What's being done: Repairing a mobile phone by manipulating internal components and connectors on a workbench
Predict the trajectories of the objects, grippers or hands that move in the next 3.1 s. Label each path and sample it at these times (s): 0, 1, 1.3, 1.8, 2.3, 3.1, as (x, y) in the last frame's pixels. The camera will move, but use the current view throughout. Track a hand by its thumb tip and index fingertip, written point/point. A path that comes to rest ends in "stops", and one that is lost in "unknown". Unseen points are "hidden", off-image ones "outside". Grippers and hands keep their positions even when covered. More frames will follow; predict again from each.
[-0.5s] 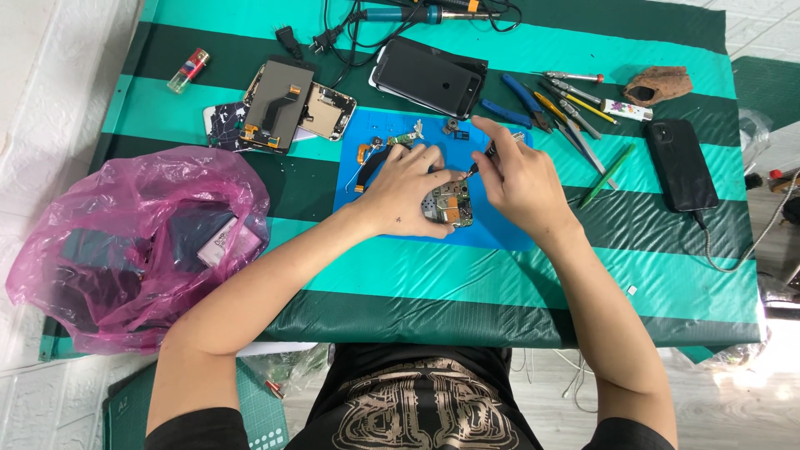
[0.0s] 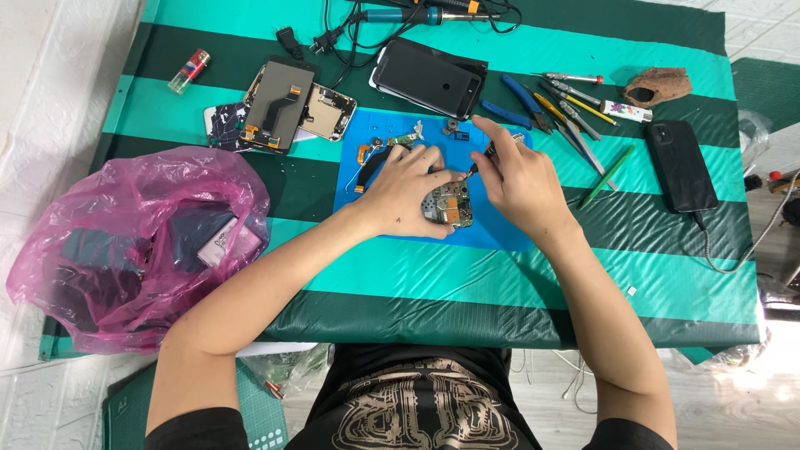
right hand: (479, 156)/(475, 125) (472, 153)/(471, 147) (462, 161)/(478, 138) (473, 169)/(477, 152) (471, 161)/(479, 150) (475, 162)/(472, 146)

